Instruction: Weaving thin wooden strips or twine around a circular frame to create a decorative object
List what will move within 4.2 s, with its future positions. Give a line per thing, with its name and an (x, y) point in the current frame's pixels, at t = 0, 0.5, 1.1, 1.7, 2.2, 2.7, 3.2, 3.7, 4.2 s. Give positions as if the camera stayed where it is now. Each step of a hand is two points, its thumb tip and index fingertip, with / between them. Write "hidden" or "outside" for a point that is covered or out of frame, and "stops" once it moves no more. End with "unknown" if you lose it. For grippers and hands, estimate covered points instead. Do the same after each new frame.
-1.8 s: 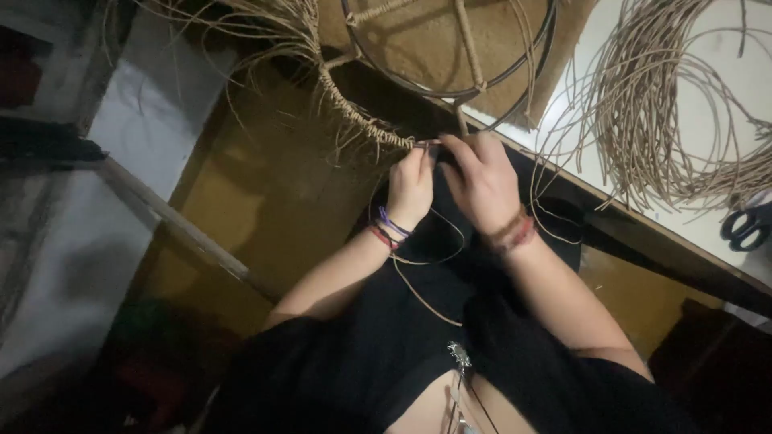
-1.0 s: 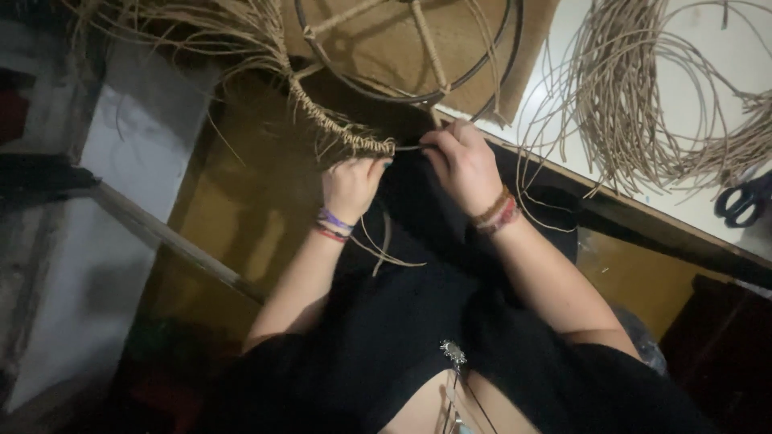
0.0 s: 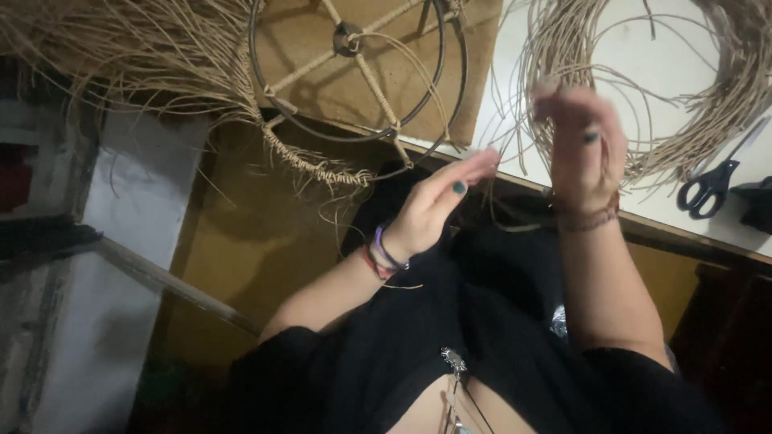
tan twine strand: (537, 108) (531, 222) (475, 247) (465, 268) (433, 216) (401, 218) (425, 277) (413, 264) (409, 262)
left hand: (466, 187)/(488, 153) (442, 164)/(460, 181) (361, 183)/(378, 180) (477, 219)/(489, 217) (338, 142)/(344, 129) (294, 164)/(303, 159) (388, 204)/(372, 170) (391, 220)/(394, 219) (402, 171)/(402, 180)
right hand: (586, 128)/(564, 94) (665, 175)/(658, 177) (657, 207)/(638, 199) (481, 242)/(466, 244) (495, 257)/(482, 255) (468, 257)/(466, 256) (410, 190)/(396, 167) (413, 206)/(398, 193) (415, 192)/(408, 181)

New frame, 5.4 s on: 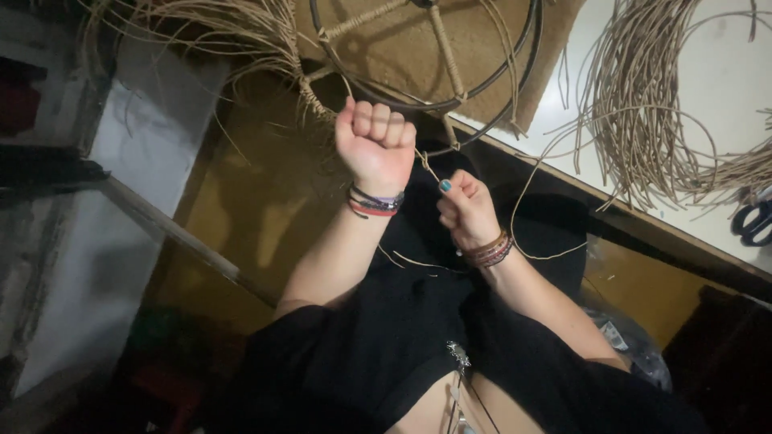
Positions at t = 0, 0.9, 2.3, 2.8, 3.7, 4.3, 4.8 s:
tan twine strand: (431, 171) (422, 205) (400, 207) (431, 270) stops
tan twine strand: (520, 198) (520, 198) (520, 198) (552, 214) (553, 278) (581, 294) (564, 283)
left hand: (348, 97)/(358, 135) (416, 186)/(426, 189) (400, 169)/(408, 167) (445, 201)/(447, 200) (395, 191)/(397, 207) (528, 221)/(540, 208) (494, 204)/(511, 209)
right hand: (443, 181)/(451, 194) (433, 191)/(425, 202) (443, 158)/(446, 142) (516, 227)/(527, 221) (674, 236)/(654, 239) (524, 256)/(503, 270) (531, 253)/(511, 259)

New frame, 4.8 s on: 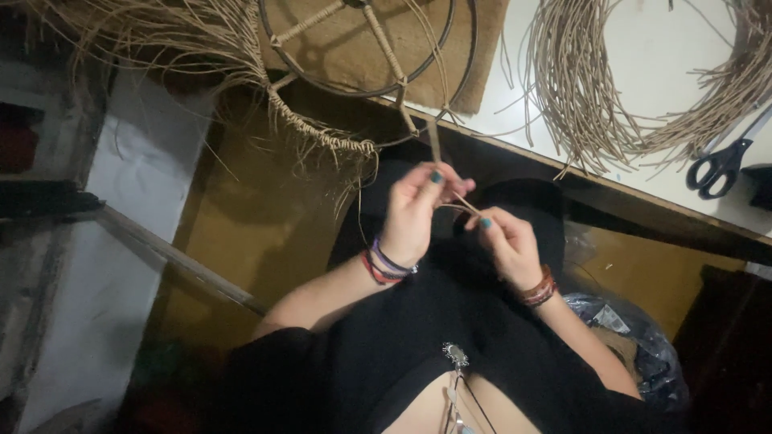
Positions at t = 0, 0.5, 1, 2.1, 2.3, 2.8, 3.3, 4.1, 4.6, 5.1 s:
tan twine strand: (463, 203) (413, 193) (395, 219) (420, 229) (425, 241) (400, 163) (392, 158) (378, 143) (384, 151) (394, 169)
left hand: (438, 171)/(454, 174) (343, 123)/(349, 122) (327, 170)/(380, 178) (414, 210)/(413, 211) (404, 164)/(410, 161) (390, 163)/(406, 159) (395, 188)/(405, 161) (286, 75)/(299, 108) (316, 147)/(340, 136) (399, 198)/(391, 213)
right hand: (485, 219)/(470, 229) (461, 235)/(460, 236) (466, 218)/(459, 219) (423, 193)/(407, 184) (424, 178)/(425, 173) (421, 162)/(414, 167) (408, 163)/(401, 171) (408, 173)/(418, 180) (404, 173)/(407, 177) (405, 173)/(401, 185)

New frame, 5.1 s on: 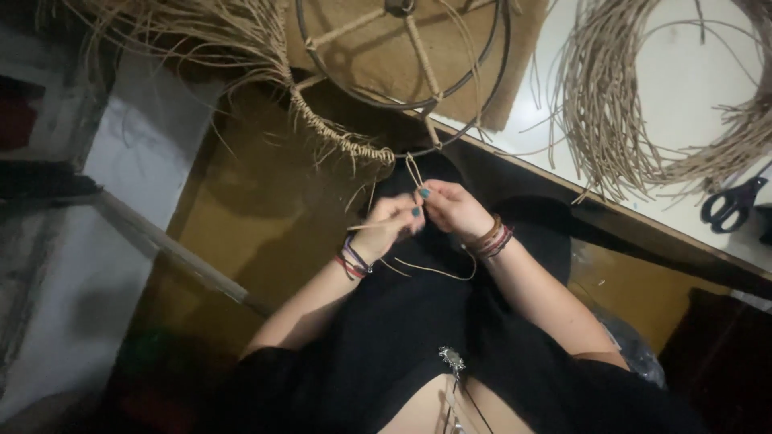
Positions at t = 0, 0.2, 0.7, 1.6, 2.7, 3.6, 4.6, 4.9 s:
tan twine strand: (417, 187) (417, 217) (421, 218) (411, 225) (364, 204) stops
tan twine strand: hidden hidden hidden hidden outside (714, 213) (547, 282) (538, 284)
left hand: (420, 216)/(413, 231) (406, 164)/(424, 153) (417, 158)/(424, 154) (393, 160)/(401, 149) (594, 188)/(601, 185) (626, 185)/(637, 183) (555, 218)/(570, 214) (567, 245)/(578, 252)
right hand: (425, 188)/(419, 200) (417, 199)/(421, 207) (430, 152)/(433, 147) (426, 152)/(428, 146) (704, 22)/outside (715, 231)/(680, 248) (574, 261)/(554, 262) (560, 261)/(539, 269)

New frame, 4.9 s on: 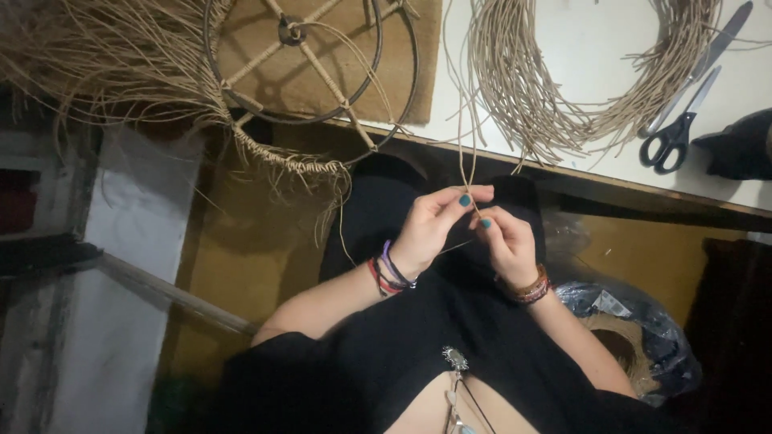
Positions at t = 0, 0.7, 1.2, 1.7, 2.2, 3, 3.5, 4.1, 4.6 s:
tan twine strand: (464, 241) (422, 209) (418, 208) (411, 189) (371, 229) (368, 169) (357, 177) (347, 172) (348, 162)
left hand: (474, 197)/(487, 202) (362, 142)/(383, 147) (345, 149)/(367, 155) (371, 199)/(370, 166) (380, 177)/(342, 142) (353, 154)/(359, 168) (334, 182)/(344, 166) (278, 138)/(293, 168) (246, 116)/(266, 144)
right hand: (483, 217)/(469, 229) (466, 232)/(453, 236) (455, 235)/(459, 244) (447, 189)/(432, 183) (344, 153)/(347, 152) (376, 173)/(374, 153) (375, 179)/(369, 183) (368, 178)/(375, 187) (382, 178)/(391, 188)

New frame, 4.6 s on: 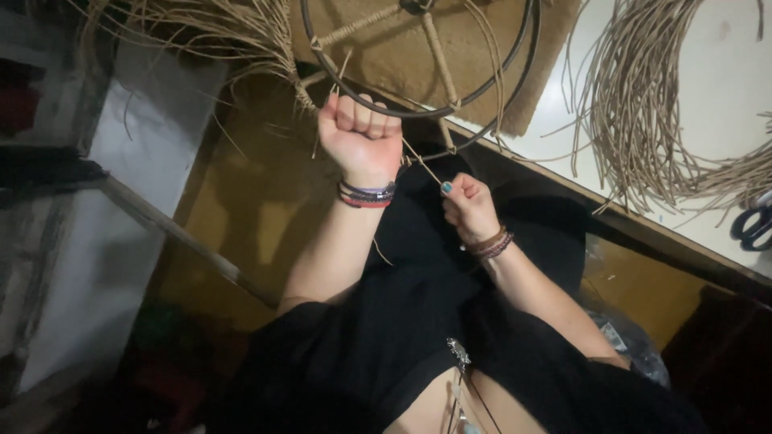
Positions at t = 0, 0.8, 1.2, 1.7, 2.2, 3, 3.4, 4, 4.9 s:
tan twine strand: (425, 166) (430, 208) (430, 218) (436, 216) (365, 189) (426, 202) (426, 202) hidden hidden
tan twine strand: hidden hidden hidden hidden hidden (583, 131) (575, 197) (459, 268) (492, 263)
left hand: (330, 93)/(342, 129) (410, 168)/(427, 168) (415, 160)/(433, 183) (428, 159)/(429, 166) (364, 178)/(360, 178) (542, 173)/(563, 149) (530, 143)/(566, 142) (433, 213)/(456, 222) (394, 192)/(407, 208)
right hand: (446, 184)/(453, 196) (432, 207)/(436, 224) (433, 154)/(434, 144) (433, 156)/(437, 149) (466, 180)/(461, 166) (615, 117)/(589, 133) (636, 186)/(628, 184) (573, 258)/(580, 222) (593, 243)/(574, 244)

